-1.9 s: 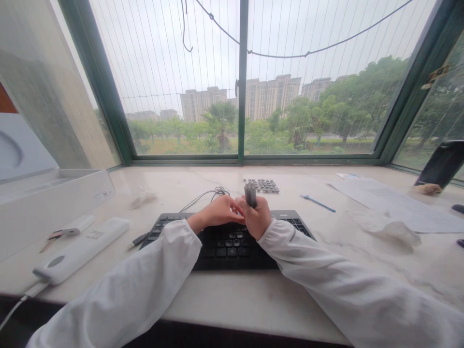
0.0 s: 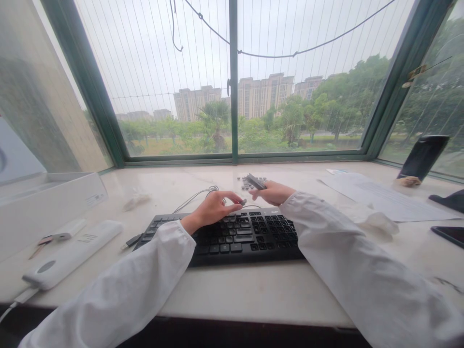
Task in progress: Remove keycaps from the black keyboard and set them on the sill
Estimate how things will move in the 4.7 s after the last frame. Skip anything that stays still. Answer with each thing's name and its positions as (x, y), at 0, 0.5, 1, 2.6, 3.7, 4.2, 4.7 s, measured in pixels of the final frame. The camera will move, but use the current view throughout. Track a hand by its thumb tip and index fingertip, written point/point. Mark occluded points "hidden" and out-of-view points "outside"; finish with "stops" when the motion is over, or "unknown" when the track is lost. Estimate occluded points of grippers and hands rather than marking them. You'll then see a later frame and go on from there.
grey keycap puller tool: (256, 183) (264, 189) (262, 191) (261, 190) (260, 190) (257, 183) hidden
black keycap: (244, 202) (236, 193) (236, 178) stops
left hand: (242, 205)/(243, 203) (234, 196)/(235, 195) (234, 181)/(233, 180) (237, 181)/(233, 173) (237, 176)/(234, 170) (251, 187)/(248, 188) (245, 225)/(244, 221)
right hand: (248, 192)/(253, 200) (268, 195)/(272, 194) (270, 198)/(270, 194) (270, 198)/(269, 194) (269, 197)/(269, 195) (258, 186)/(263, 191) unknown

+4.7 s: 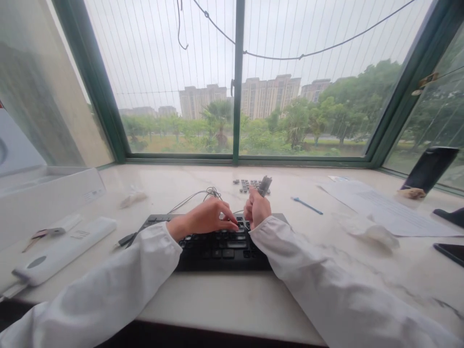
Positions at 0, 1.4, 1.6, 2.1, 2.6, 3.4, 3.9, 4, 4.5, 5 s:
grey keycap puller tool: hidden (254, 191) (245, 196) (241, 203) stops
left hand: (238, 231)/(238, 227) (237, 232)/(237, 229) (236, 234)/(235, 231) (237, 231)/(231, 230) stops

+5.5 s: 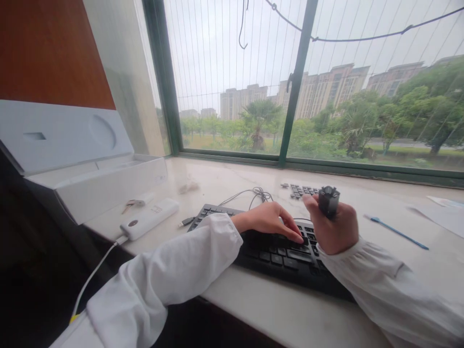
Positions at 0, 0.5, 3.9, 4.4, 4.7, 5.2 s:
grey keycap puller tool: (328, 202) (304, 203) (317, 204) (315, 201) (314, 200) (312, 197)
black keycap: hidden (293, 208) (286, 187) stops
left hand: (304, 242)/(299, 236) (295, 208)/(293, 206) (285, 188)/(283, 187) (285, 188)/(283, 187) (287, 189)/(285, 187) (300, 191)/(295, 189)
right hand: (305, 197)/(318, 221) (296, 206)/(303, 208) (329, 215)/(326, 209) unknown

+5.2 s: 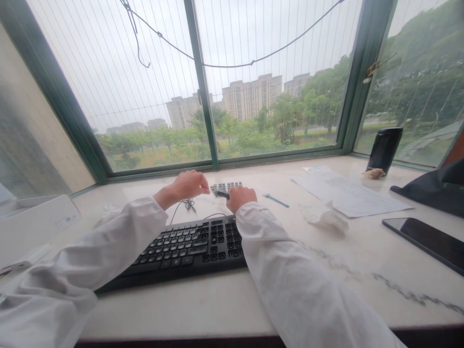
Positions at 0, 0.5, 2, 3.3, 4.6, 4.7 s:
grey keycap puller tool: (222, 194) (220, 187) (222, 199) (197, 215) stops
left hand: (210, 192)/(208, 192) (201, 240)/(204, 231) (192, 246)/(201, 242) (197, 244)/(196, 242) stops
right hand: (229, 198)/(231, 198) (220, 191)/(225, 197) (209, 201)/(215, 217) (182, 218)/(188, 233) stops

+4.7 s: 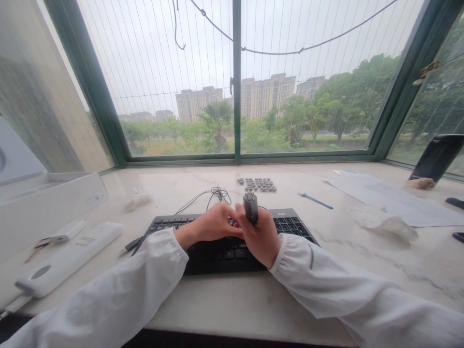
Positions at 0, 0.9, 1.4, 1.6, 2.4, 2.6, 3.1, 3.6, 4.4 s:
grey keycap puller tool: (251, 207) (246, 217) (256, 204) (247, 210) (258, 196) (276, 183) (274, 188) stops
black keycap: hidden hidden hidden hidden (239, 207) (234, 203) (233, 181) (236, 182) (239, 185)
left hand: (248, 234)/(241, 233) (244, 232)/(238, 234) (245, 221)/(241, 220) (236, 210)/(238, 212) (238, 211)/(238, 205) (235, 207)/(237, 202) (234, 185)/(233, 182) (240, 185)/(238, 178) (239, 187)/(237, 179)
right hand: (238, 208)/(238, 224) (232, 221)/(236, 231) (245, 208)/(251, 211) (248, 209)/(247, 204) (257, 196)/(254, 194) (276, 186)/(279, 190) (284, 193)/(284, 194) stops

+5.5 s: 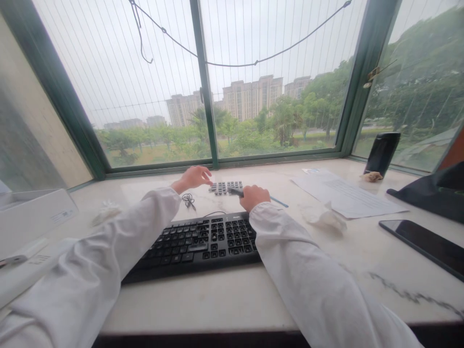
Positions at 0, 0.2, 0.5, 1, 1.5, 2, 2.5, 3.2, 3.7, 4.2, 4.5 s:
grey keycap puller tool: (236, 191) (234, 184) (228, 187) (222, 198) (208, 215) (206, 218) (224, 195) (222, 203) (214, 206) (218, 202) (210, 202)
left hand: (214, 184)/(210, 178) (212, 195)/(209, 193) (199, 250)/(201, 243) (197, 245)/(201, 243) (187, 241)/(183, 248) (189, 242)/(185, 248) (196, 256)/(199, 247) (200, 250)/(203, 247) stops
right hand: (243, 197)/(245, 197) (235, 190)/(238, 195) (213, 188)/(219, 204) (207, 198)/(213, 216) (206, 236)/(214, 229) (208, 238)/(213, 232) (210, 190)/(218, 210) (208, 200)/(214, 219) (198, 206)/(204, 229) (204, 203)/(211, 221) (195, 207)/(203, 226)

